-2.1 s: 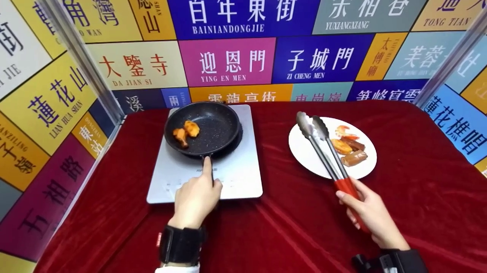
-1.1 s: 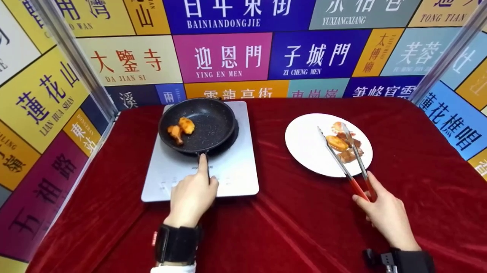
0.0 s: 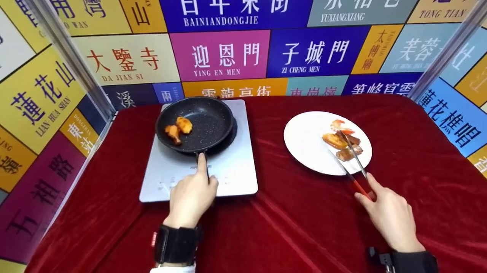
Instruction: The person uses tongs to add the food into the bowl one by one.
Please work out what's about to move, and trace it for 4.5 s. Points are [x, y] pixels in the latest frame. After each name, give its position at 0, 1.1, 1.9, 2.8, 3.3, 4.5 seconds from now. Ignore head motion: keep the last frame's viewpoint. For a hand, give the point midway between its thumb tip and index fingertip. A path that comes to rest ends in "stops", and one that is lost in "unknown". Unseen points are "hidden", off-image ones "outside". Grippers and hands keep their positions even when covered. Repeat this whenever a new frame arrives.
metal tongs with red handles: [353, 171] [352, 171] [348, 174] [328, 173] [307, 175] [256, 167]
golden chicken wing: [334, 141] [335, 146] [326, 149] [304, 146] [278, 144] [224, 139]
right hand: [365, 179] [364, 182] [359, 180] [341, 180] [323, 184] [275, 175]

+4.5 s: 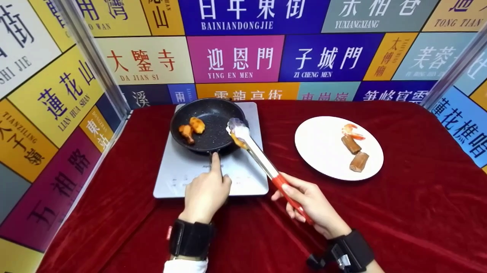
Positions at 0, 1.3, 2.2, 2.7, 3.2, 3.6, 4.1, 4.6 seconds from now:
metal tongs with red handles: [268, 168] [247, 157] [238, 150] [233, 145] [228, 143] [227, 144] [228, 143] [231, 146]
golden chicken wing: [237, 140] [217, 132] [210, 134] [207, 137] [205, 140] [204, 143] stops
right hand: [286, 176] [262, 162] [253, 157] [249, 150] [244, 144] [243, 145] [246, 148] [250, 149]

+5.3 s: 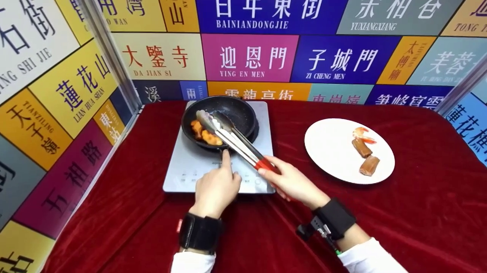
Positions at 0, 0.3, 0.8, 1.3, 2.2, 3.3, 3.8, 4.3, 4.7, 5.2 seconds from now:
metal tongs with red handles: [246, 152] [253, 156] [260, 162] [267, 159] [302, 149] [352, 163] [369, 171] [383, 175] [383, 177] [381, 180]
right hand: [263, 163] [268, 172] [275, 177] [285, 174] [316, 165] [363, 176] [380, 183] [396, 187] stops

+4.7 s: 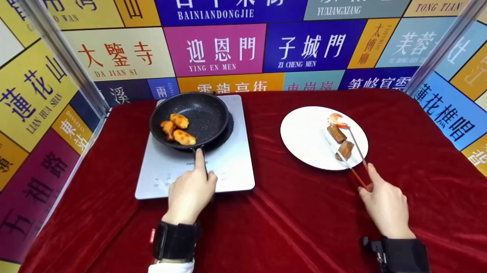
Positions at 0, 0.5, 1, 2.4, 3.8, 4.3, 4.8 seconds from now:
metal tongs with red handles: [356, 162] [355, 164] [352, 163] [352, 152] [347, 155] [334, 154] [317, 149]
dark brown pork rib piece: [336, 133] [336, 133] [335, 134] [325, 130] [312, 128] [297, 125] [278, 117]
right hand: [370, 171] [366, 172] [363, 173] [360, 159] [361, 169] [348, 168] [332, 163]

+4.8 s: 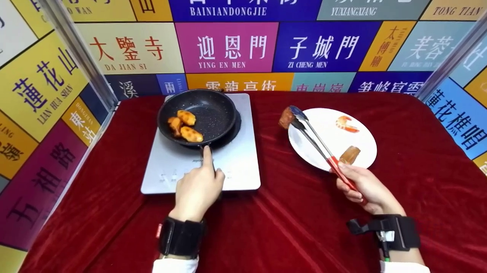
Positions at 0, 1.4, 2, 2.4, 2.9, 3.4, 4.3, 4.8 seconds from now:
metal tongs with red handles: [325, 152] [270, 156] [261, 158] [255, 152] [249, 143] [239, 131] [225, 121] [224, 121]
dark brown pork rib piece: [287, 118] [231, 120] [226, 128] [222, 124] [214, 118] [207, 112] [198, 112] [198, 114]
right hand: [340, 167] [287, 172] [276, 174] [271, 168] [262, 155] [252, 142] [238, 133] [236, 131]

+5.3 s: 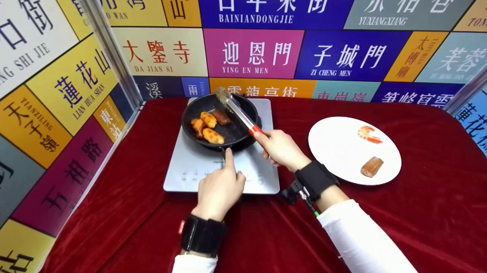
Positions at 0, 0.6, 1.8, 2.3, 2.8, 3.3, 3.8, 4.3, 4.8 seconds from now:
metal tongs with red handles: [250, 124] [258, 134] [303, 166] [320, 168] [346, 166] [366, 165] [383, 167] [394, 165] [396, 167]
right hand: [261, 137] [275, 151] [319, 186] [333, 190] [358, 189] [377, 181] [395, 178] [409, 173] [412, 175]

